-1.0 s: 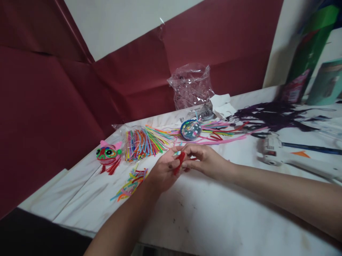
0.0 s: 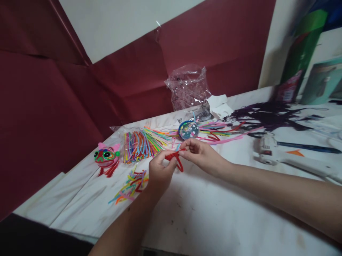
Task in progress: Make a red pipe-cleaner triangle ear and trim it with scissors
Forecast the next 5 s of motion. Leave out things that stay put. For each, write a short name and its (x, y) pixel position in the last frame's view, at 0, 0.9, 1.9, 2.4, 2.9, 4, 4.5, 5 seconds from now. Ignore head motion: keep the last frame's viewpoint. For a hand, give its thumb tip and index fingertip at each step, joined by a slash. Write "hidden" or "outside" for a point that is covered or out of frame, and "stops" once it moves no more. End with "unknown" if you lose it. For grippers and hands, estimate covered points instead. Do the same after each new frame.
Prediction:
red pipe-cleaner triangle ear: (176, 159) (172, 153) (176, 158) (176, 157) (176, 157) (183, 156) (182, 159) (181, 160)
long red pipe cleaner: hidden hidden hidden hidden (206, 169) (157, 140) (155, 142) (157, 140)
left hand: (174, 157)/(176, 155) (174, 156)/(173, 153) (173, 155)/(175, 161) (168, 150)/(178, 156) (172, 153)/(173, 158) (177, 158)/(176, 157) stops
right hand: (179, 153)/(182, 153) (177, 156)/(184, 165) (181, 158)/(186, 165) (180, 155)/(185, 160) (181, 151)/(186, 160) (181, 149)/(184, 155) (179, 158)/(182, 161) (179, 158)/(182, 162)

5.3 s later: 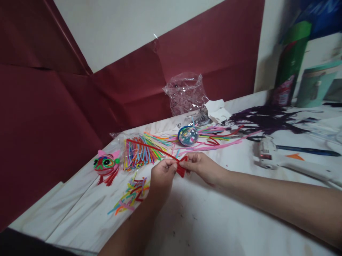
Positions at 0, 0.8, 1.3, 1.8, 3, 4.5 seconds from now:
red pipe-cleaner triangle ear: (181, 167) (179, 162) (179, 158) (188, 166) (193, 172) (191, 172)
long red pipe cleaner: (156, 148) (158, 149) (154, 156) (162, 158) (170, 156) (230, 164)
left hand: (177, 165)/(178, 166) (178, 163)/(176, 166) (176, 162)/(176, 164) (186, 170)/(186, 174) (192, 174)/(189, 177) (187, 174)/(189, 177)
right hand: (179, 164)/(183, 169) (181, 154)/(184, 165) (182, 157)/(185, 161) (192, 167)/(193, 169) (197, 172)/(190, 169) (199, 175)/(205, 182)

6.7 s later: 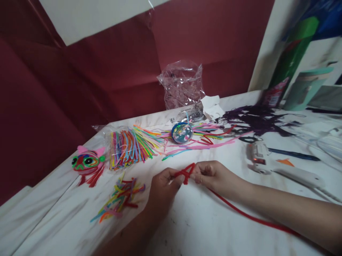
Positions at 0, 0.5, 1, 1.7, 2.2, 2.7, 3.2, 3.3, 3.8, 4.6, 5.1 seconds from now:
red pipe-cleaner triangle ear: (186, 173) (186, 177) (186, 173) (181, 170) (180, 169) (189, 172) (186, 170) (185, 170) (189, 177) (190, 181) (189, 182)
long red pipe cleaner: (240, 213) (217, 219) (251, 209) (242, 207) (257, 216) (261, 219) stops
left hand: (183, 177)/(184, 180) (180, 180)/(183, 184) (181, 179)/(184, 179) (179, 171)/(177, 173) (178, 170)/(177, 171) (182, 172)/(185, 177) (183, 173)/(183, 177) (182, 173)/(183, 177) (181, 172)/(183, 177) (186, 181)/(185, 190) (187, 183)/(184, 190)
right hand: (190, 175)/(198, 183) (189, 179)/(202, 189) (198, 171)/(205, 175) (193, 160)/(196, 172) (196, 188)/(199, 194) (191, 177)/(193, 188) (192, 172)/(194, 179) (191, 172)/(194, 180) (195, 176)/(190, 180) (192, 176)/(194, 186) (193, 184)/(195, 189)

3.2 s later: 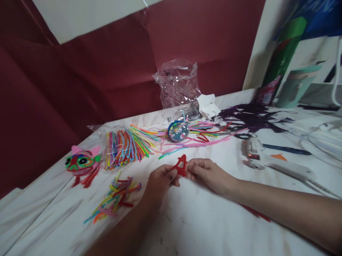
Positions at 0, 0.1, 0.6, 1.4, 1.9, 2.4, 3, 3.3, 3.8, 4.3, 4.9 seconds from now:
red pipe-cleaner triangle ear: (181, 166) (180, 166) (184, 173) (185, 178) (184, 179) (186, 179) (187, 179) (186, 175) (189, 183) (182, 172) (182, 169)
left hand: (178, 170)/(178, 174) (177, 170)/(178, 174) (176, 169)/(177, 174) (181, 178)/(180, 187) (182, 180)/(179, 188) (183, 179)/(178, 186) (183, 179)/(178, 187) (172, 168)/(179, 174) (185, 178)/(181, 179) (181, 174)/(176, 174) (180, 170)/(180, 176)
right hand: (187, 169)/(189, 175) (186, 169)/(189, 177) (190, 172)/(185, 177) (187, 173)/(189, 182) (188, 180)/(190, 186) (186, 172)/(191, 180) (186, 169)/(193, 181) (185, 167)/(191, 178) (185, 174)/(188, 184) (190, 159)/(189, 180) (191, 180)/(181, 173)

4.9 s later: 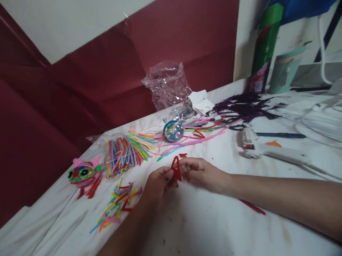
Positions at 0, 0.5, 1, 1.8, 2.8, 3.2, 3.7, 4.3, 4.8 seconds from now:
red pipe-cleaner triangle ear: (176, 169) (181, 176) (180, 174) (177, 171) (180, 175) (178, 185) (179, 185) (180, 183) (179, 178)
left hand: (175, 170)/(176, 177) (178, 174)/(179, 181) (177, 174)/(174, 182) (174, 172)/(172, 179) (181, 175)/(179, 179) (182, 176)/(177, 183) (175, 172)/(173, 179) (171, 170)/(172, 180) (173, 173)/(172, 182)
right hand: (185, 179)/(175, 173) (181, 180)/(180, 179) (179, 179)/(179, 179) (178, 176)/(181, 180) (182, 181)/(190, 183) (186, 188)/(189, 190) (183, 185)/(190, 188) (183, 180)/(191, 185) (182, 178)/(190, 182)

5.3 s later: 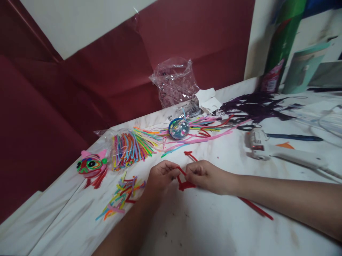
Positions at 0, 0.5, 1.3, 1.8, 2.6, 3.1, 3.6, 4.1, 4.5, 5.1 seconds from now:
red pipe-cleaner triangle ear: (183, 179) (184, 163) (179, 163) (183, 167) (182, 164) (182, 165) (182, 166) (182, 164) (183, 167) (180, 167)
left hand: (180, 170)/(177, 169) (175, 167)/(180, 172) (174, 165)/(175, 171) (177, 167)/(178, 174) (176, 166)/(175, 166) (175, 166)/(175, 164) (173, 166)/(174, 165) (170, 162)/(173, 169) (182, 168)/(180, 172) (177, 166)/(179, 173)
right hand: (186, 180)/(194, 184) (186, 161)/(191, 170) (188, 167)/(186, 168) (184, 171)/(187, 177) (185, 165)/(192, 173) (185, 168)/(188, 174) (184, 167)/(188, 176) (184, 165)/(190, 173) (182, 171)/(187, 177) (182, 174)/(184, 177)

